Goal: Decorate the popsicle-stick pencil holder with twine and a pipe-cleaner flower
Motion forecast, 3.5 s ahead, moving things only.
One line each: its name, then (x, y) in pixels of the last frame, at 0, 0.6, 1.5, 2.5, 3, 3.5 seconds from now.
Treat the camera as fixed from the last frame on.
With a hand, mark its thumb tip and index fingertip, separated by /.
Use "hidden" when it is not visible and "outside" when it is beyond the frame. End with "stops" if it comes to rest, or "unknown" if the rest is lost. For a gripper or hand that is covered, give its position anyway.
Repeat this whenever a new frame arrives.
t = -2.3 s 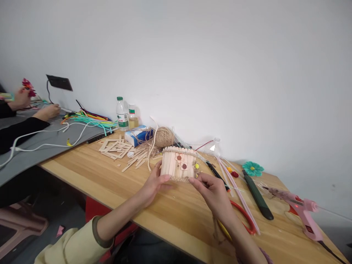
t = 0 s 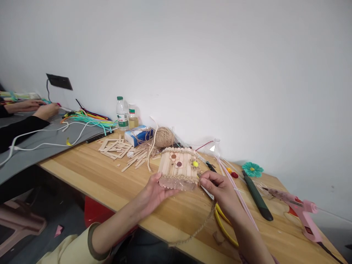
popsicle-stick pencil holder: (179, 168) (176, 166) (176, 166) (172, 164) stops
braided twine length: (200, 183) (200, 181) (198, 184) (191, 184) (190, 184) (188, 187)
left hand: (163, 170)/(175, 165) (161, 178)/(166, 159) (159, 167)/(171, 160) (155, 170)/(169, 162) (155, 171)/(172, 162) (155, 169)/(178, 164)
right hand: (199, 177)/(202, 187) (198, 179)/(204, 189) (200, 181)/(200, 193) (193, 183)/(196, 195) (193, 181)/(193, 194) (191, 187)/(192, 199)

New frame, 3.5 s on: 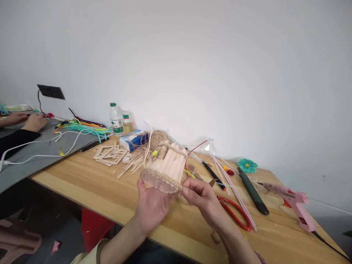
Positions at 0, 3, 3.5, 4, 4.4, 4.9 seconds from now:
popsicle-stick pencil holder: (165, 168) (174, 168) (175, 168) (177, 165) (179, 164) (182, 163)
braided twine length: (179, 188) (176, 188) (175, 191) (175, 183) (183, 181) (185, 181)
left hand: (148, 173)/(171, 166) (161, 184)/(162, 153) (162, 186)/(159, 153) (164, 175)/(166, 155) (173, 176)/(166, 150) (178, 179)/(168, 154)
right hand: (181, 188)/(184, 199) (179, 189)/(178, 166) (176, 189)/(178, 172) (184, 182)/(181, 165) (183, 178)/(185, 158) (187, 175)/(185, 157)

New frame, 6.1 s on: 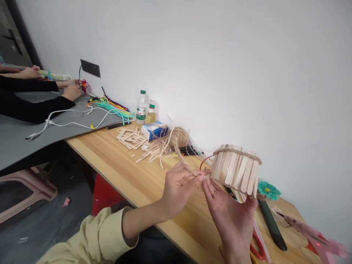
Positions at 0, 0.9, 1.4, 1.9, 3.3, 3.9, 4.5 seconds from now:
popsicle-stick pencil holder: (235, 172) (227, 171) (229, 173) (222, 174) (237, 179) (234, 176) (239, 175)
braided twine length: (198, 172) (202, 172) (205, 179) (212, 183) (231, 198) (229, 196) (239, 199)
left hand: (201, 176)/(206, 176) (205, 175)/(205, 180) (200, 182)/(209, 182) (197, 183)/(210, 181) (210, 189)/(214, 185) (214, 189)/(217, 188) (219, 198)/(221, 185)
right hand: (245, 187)/(213, 170) (247, 186)/(226, 168) (240, 187)/(236, 170) (237, 189)/(226, 174) (232, 193)/(235, 181) (232, 192)/(232, 176) (226, 190)/(230, 173)

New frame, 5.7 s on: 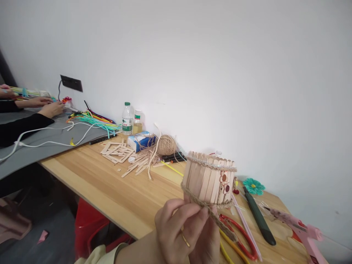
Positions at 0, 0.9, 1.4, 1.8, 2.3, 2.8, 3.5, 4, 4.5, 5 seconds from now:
popsicle-stick pencil holder: hidden hidden (207, 184) (208, 178) (202, 179) (202, 180) (202, 180) (203, 184) (201, 184) (191, 175)
braided twine length: (205, 205) (208, 212) (212, 215) (207, 198) (202, 197) (206, 204) (202, 199) (205, 209) (204, 209) (195, 194)
left hand: (198, 210)/(202, 208) (194, 218)/(200, 220) (200, 219)/(202, 226) (172, 204)/(174, 189) (180, 201)/(188, 197) (195, 203)/(200, 206) (178, 192)/(181, 184) (202, 215)/(188, 180) (194, 212)/(189, 180) (176, 192)/(182, 174)

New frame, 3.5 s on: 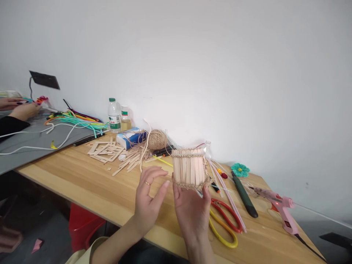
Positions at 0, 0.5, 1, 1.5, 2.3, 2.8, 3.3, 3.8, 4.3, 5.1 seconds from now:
popsicle-stick pencil holder: (190, 169) (191, 172) (188, 172) (179, 165) (173, 154) (176, 161) (169, 166) (171, 167) (171, 168) (172, 161)
braided twine length: (190, 186) (193, 194) (192, 194) (184, 183) (170, 172) (172, 175) (168, 181) (169, 183) (170, 183) (172, 175)
left hand: (167, 182)/(169, 175) (190, 200)/(177, 171) (181, 199)/(177, 170) (163, 182)/(171, 165) (154, 165)/(161, 151) (161, 172)/(172, 157) (158, 180)/(168, 165) (158, 181)/(170, 163) (157, 182)/(170, 164) (163, 169)/(168, 162)
right hand: (203, 181)/(194, 168) (195, 193)/(195, 173) (181, 196)/(191, 174) (170, 201)/(190, 175) (176, 175)/(178, 157) (177, 173)/(177, 164) unknown

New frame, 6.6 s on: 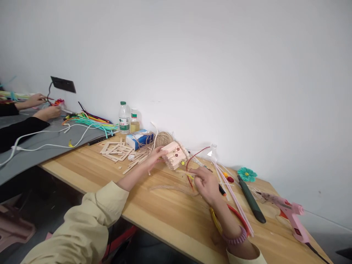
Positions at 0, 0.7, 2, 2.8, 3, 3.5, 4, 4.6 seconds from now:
popsicle-stick pencil holder: (174, 155) (181, 155) (180, 166) stops
left hand: (166, 149)/(168, 147) (176, 159)/(169, 150) (178, 163)/(172, 160) stops
right hand: (194, 174)/(189, 173) (183, 169)/(186, 167) (182, 175)/(184, 174) (185, 173)/(180, 172) (188, 174)/(182, 172) (181, 172)/(184, 173) (187, 170)/(186, 175) (184, 173)/(182, 175)

